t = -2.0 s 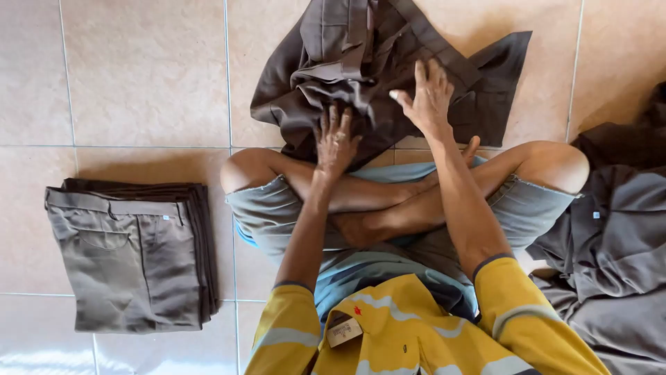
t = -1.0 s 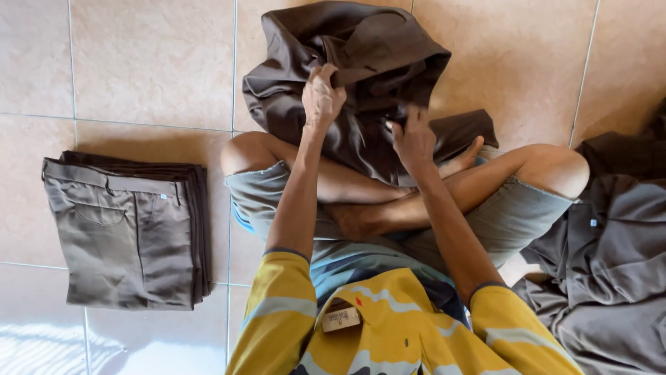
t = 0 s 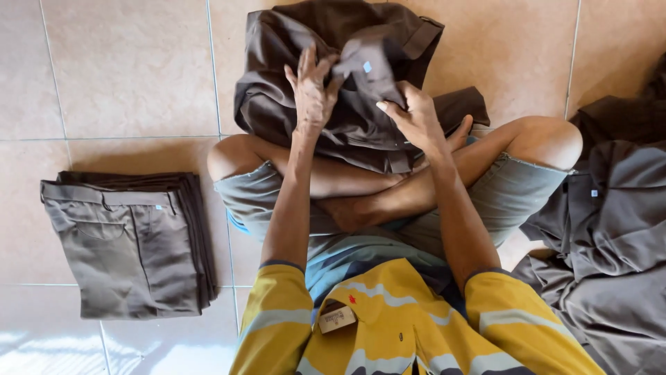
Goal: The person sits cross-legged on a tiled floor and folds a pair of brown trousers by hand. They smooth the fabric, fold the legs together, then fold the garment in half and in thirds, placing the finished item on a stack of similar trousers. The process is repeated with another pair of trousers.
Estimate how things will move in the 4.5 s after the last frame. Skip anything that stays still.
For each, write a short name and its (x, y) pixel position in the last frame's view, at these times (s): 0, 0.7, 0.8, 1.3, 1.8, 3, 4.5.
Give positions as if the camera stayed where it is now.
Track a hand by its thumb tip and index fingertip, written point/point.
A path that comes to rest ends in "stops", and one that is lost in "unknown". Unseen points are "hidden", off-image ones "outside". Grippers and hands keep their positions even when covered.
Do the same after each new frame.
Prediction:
brown trousers: (343, 83) (339, 83) (339, 87) (337, 88) (331, 85) (328, 77) (371, 68)
left hand: (347, 74)/(337, 57) (376, 109)/(381, 80) (359, 85)/(362, 72) (265, 82)/(276, 90) (247, 74)/(259, 88) (367, 55)/(373, 37) (216, 87)/(212, 92)
right hand: (381, 102)/(391, 101) (388, 114)/(390, 116) (373, 104)/(371, 68) (382, 148)/(388, 110) (426, 142)/(395, 105) (394, 35)/(408, 41) (461, 81)/(489, 29)

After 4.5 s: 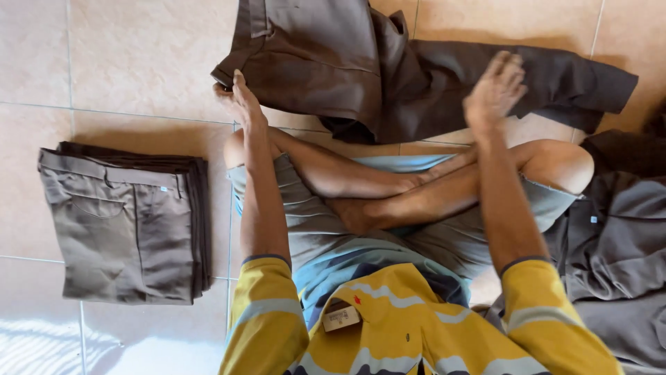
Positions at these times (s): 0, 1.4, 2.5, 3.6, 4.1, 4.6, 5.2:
brown trousers: (390, 75) (412, 75) (419, 81) (458, 13) (426, 47) (423, 33) (400, 8)
left hand: (236, 74)/(230, 79) (227, 81)/(218, 85) (222, 82)/(219, 86) outside (269, 69)/(246, 74) (394, 67)/(411, 52) outside
right hand: (474, 99)/(507, 53) (471, 96)/(488, 66) (427, 109)/(425, 118) unknown

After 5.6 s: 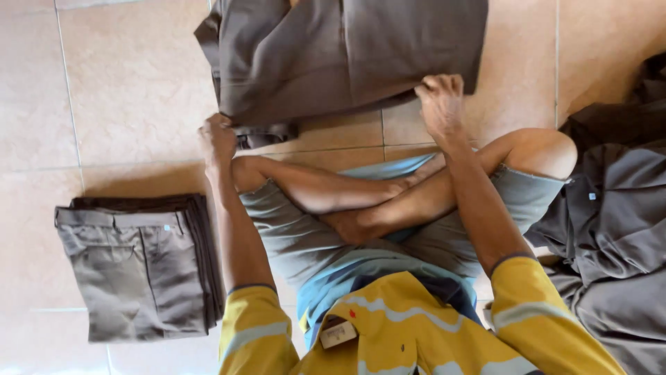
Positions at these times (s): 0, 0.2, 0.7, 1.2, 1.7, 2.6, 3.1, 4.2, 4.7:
brown trousers: (343, 57) (347, 68) (308, 70) (308, 70) (306, 70) (305, 73) (307, 74) (284, 78) (318, 80)
left hand: (224, 132)/(227, 127) (263, 122)/(260, 111) (282, 128)/(271, 103) (285, 134)/(275, 108) (304, 130)/(306, 127) (309, 128)/(301, 122) (313, 133)/(289, 107) (319, 132)/(308, 101) (323, 133)/(310, 106)
right hand: (431, 102)/(422, 95) (421, 110)/(417, 110) (417, 107)/(416, 103) (443, 93)/(449, 94) (438, 87)/(446, 88) (446, 95)/(453, 95) (423, 98)/(429, 80) (386, 80)/(404, 80) (452, 78)/(482, 59)

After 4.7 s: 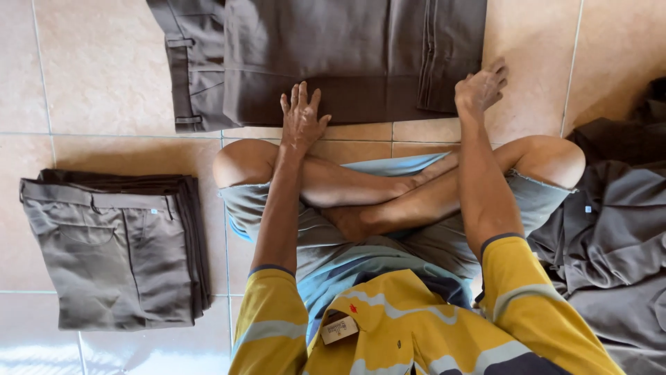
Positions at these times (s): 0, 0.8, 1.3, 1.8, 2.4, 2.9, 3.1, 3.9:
brown trousers: (328, 60) (309, 61) (288, 63) (326, 62) (325, 68) (321, 58) (335, 60) (332, 60)
left hand: (328, 119)/(317, 89) (327, 122)/(319, 93) (325, 124)/(315, 98) (334, 107)/(324, 96) (328, 114)/(323, 91) (328, 117)/(326, 97) (330, 115)/(323, 92) (334, 94)/(328, 93)
right hand: (466, 75)/(500, 58) (372, 64)/(366, 44) (395, 70)/(405, 73) (457, 78)/(471, 65) (358, 96)/(361, 81) (466, 60)/(487, 61) (486, 65)/(490, 70) (463, 67)/(477, 73)

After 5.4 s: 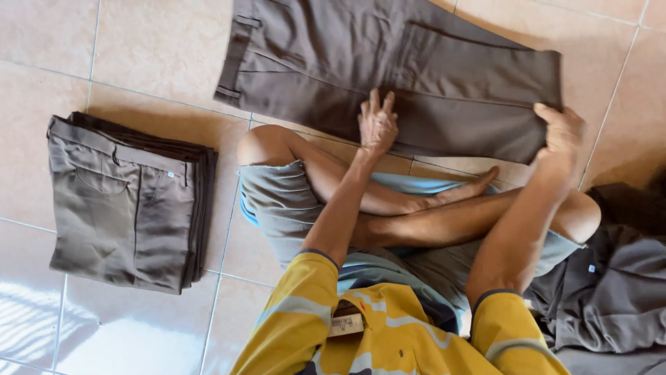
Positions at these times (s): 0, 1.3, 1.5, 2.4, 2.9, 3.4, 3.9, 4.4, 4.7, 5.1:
brown trousers: (390, 75) (358, 67) (365, 71) (373, 60) (368, 60) (367, 49) (367, 61) (377, 57) (358, 19) (395, 35)
left hand: (396, 116)/(392, 93) (367, 139)/(374, 128) (394, 142)/(390, 140) (414, 136)/(386, 91) (408, 132)/(383, 90) (300, 52)/(282, 59) (302, 73)/(274, 60) (321, 57)/(313, 41) (380, 16)/outside (422, 96)/(434, 85)
right hand: (536, 104)/(543, 104) (423, 97)/(428, 102) (421, 114)/(430, 117) (464, 24)/(466, 35) (444, 76)/(452, 82) (417, 105)/(421, 114) (405, 89)/(435, 70) (412, 48)/(423, 45) unknown

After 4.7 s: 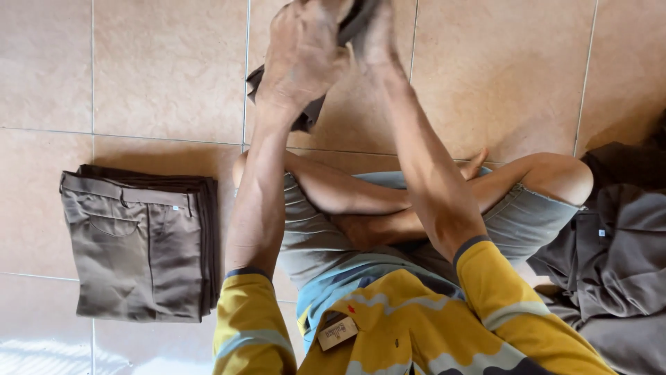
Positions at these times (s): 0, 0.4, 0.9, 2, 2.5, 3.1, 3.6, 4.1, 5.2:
brown trousers: (317, 52) (362, 53) (372, 77) (401, 74) (398, 79) (397, 73) (404, 67) (353, 72) (352, 79)
left hand: (336, 46)/(349, 12) (397, 104)/(406, 92) (337, 110)/(326, 95) (354, 134)/(343, 140) (350, 129)/(331, 119) (319, 73)/(303, 55) (357, 135)/(327, 119) (284, 108)/(269, 93) (341, 116)/(315, 89)

